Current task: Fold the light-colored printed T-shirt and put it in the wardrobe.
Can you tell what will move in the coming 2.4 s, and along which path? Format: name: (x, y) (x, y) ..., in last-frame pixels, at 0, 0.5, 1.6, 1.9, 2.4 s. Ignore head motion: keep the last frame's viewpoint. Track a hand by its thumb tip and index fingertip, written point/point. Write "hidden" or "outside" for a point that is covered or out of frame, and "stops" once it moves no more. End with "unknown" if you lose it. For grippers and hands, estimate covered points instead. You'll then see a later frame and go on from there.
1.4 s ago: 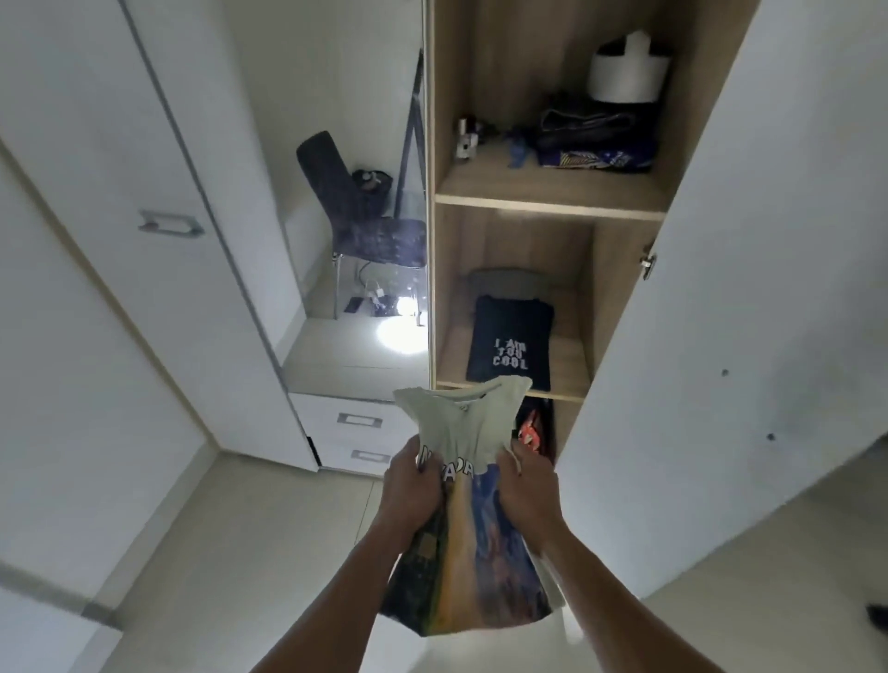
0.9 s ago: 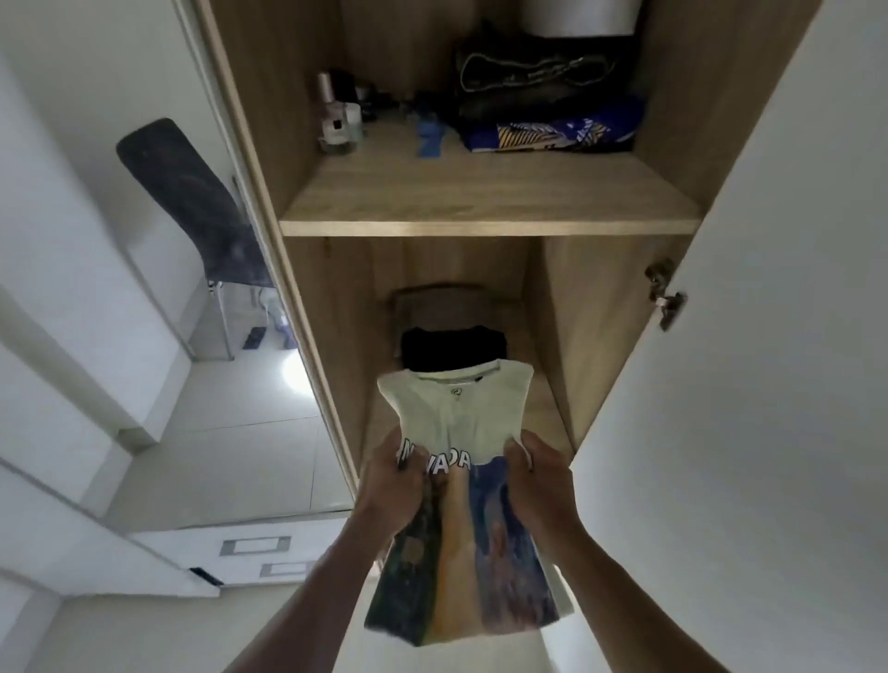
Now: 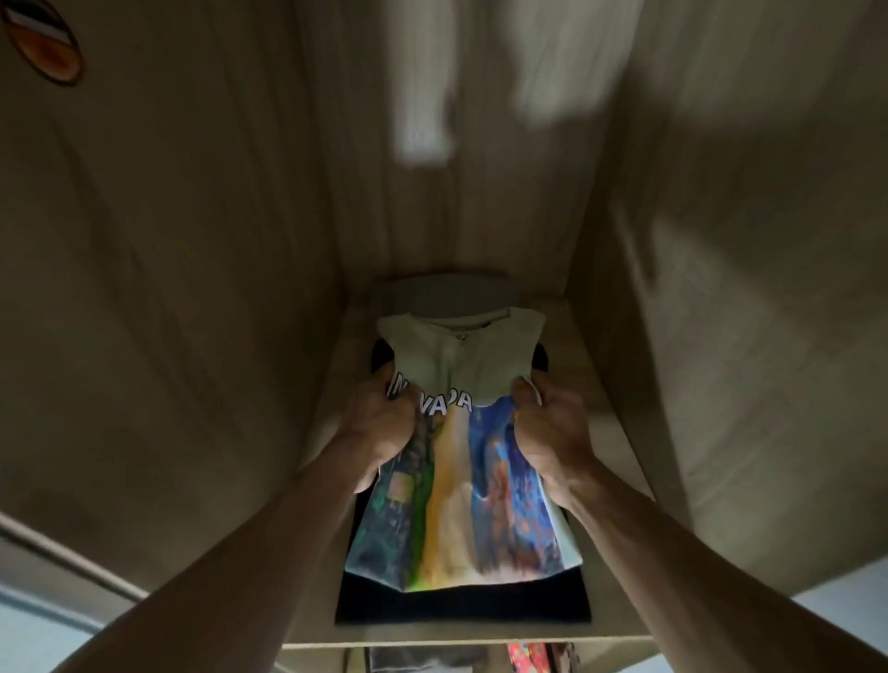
light-colored Nevada print T-shirt: (461, 450) (457, 461) (459, 471) (459, 470) (457, 462)
left hand: (417, 382)/(420, 360) (425, 399)/(402, 404) (377, 492)/(366, 516) (418, 460)/(406, 437) (425, 449)/(410, 419)
right hand: (517, 379)/(502, 385) (522, 403)/(518, 415) (533, 493)/(558, 509) (503, 487)/(515, 436) (485, 462)/(500, 428)

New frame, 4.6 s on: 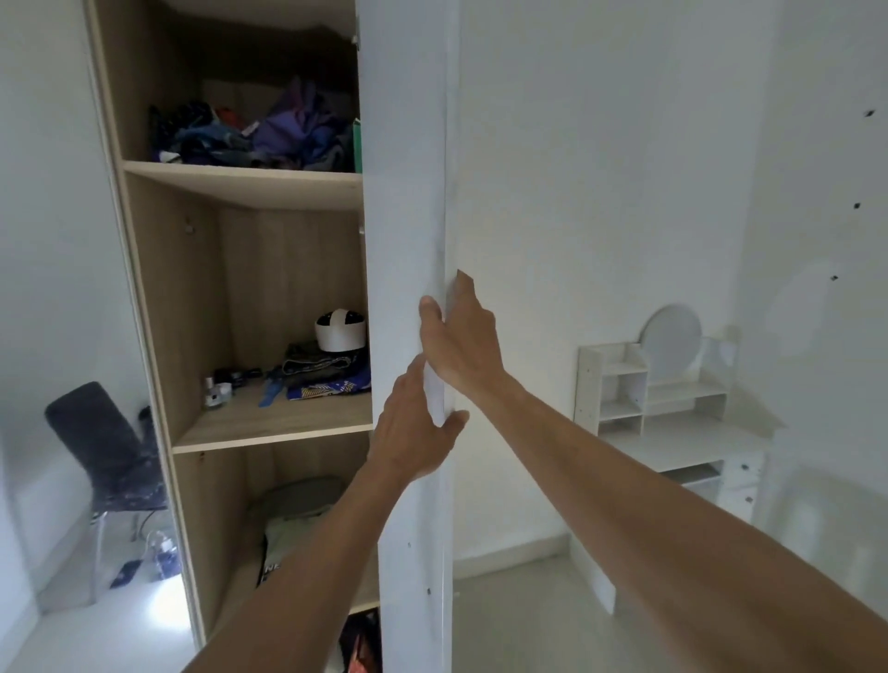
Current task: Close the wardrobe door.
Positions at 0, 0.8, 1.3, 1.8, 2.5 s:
white wardrobe door: (413, 305) (274, 285) (250, 265) (262, 237) (252, 241)
left hand: (464, 409)/(427, 356) (193, 407)/(152, 329) (165, 347)/(138, 297) (169, 278)/(147, 242) (174, 285)/(147, 247)
right hand: (429, 296)/(447, 286) (187, 298)/(201, 273) (216, 270)/(222, 232) (226, 242)/(233, 209) (227, 268)/(231, 233)

